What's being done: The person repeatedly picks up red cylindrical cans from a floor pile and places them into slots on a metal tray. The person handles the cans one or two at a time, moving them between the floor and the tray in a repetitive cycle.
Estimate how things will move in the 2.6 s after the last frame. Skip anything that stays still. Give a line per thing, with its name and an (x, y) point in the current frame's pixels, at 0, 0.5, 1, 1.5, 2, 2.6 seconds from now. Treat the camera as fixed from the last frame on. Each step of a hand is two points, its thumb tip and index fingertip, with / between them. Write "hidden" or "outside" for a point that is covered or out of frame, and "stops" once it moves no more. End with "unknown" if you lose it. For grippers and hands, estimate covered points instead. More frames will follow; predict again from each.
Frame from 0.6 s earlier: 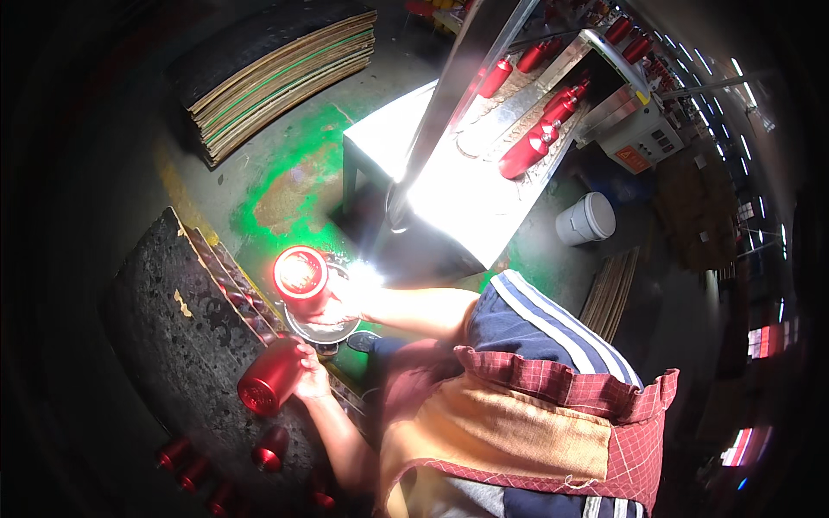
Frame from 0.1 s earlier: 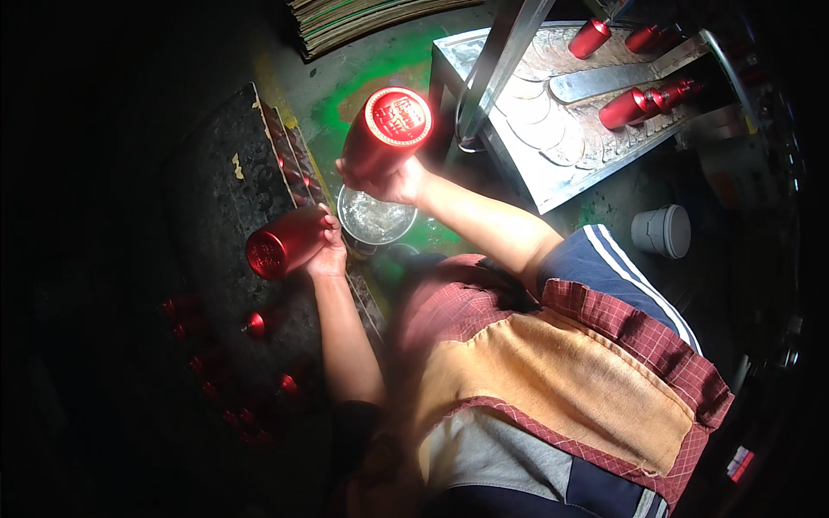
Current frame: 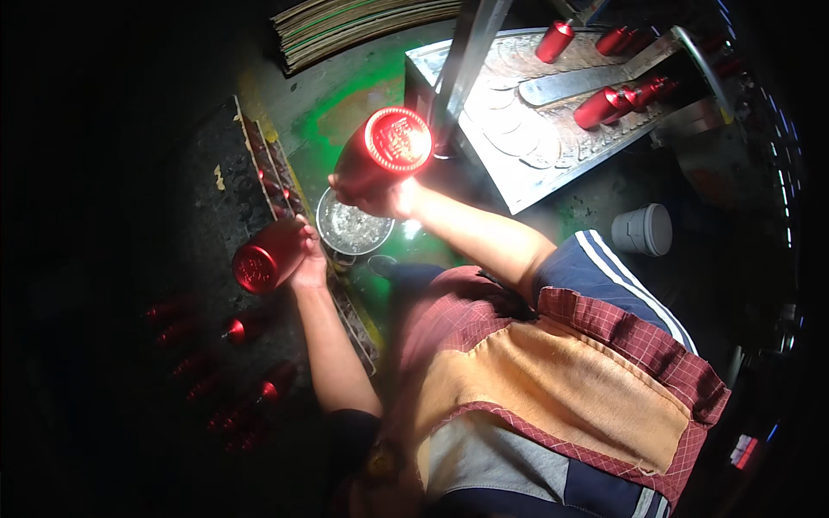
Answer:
red metal bottle: (385, 153) (581, 164) (630, 83) (674, 133) (674, 133) hidden
red metal bottle: (269, 256) (484, 237) (624, 92) (653, 135) (653, 135) hidden
left hand: (289, 236)/(300, 213) (400, 225)/(406, 213) (570, 115)/(576, 101) (474, 202)/(476, 194) (371, 414)/(365, 409) (306, 419)/(294, 427)
right hand: (379, 141)/(354, 155) (572, 146)/(560, 143) (573, 91)/(574, 75) (565, 145)/(562, 133) (396, 311)/(379, 318) (237, 368)/(221, 375)

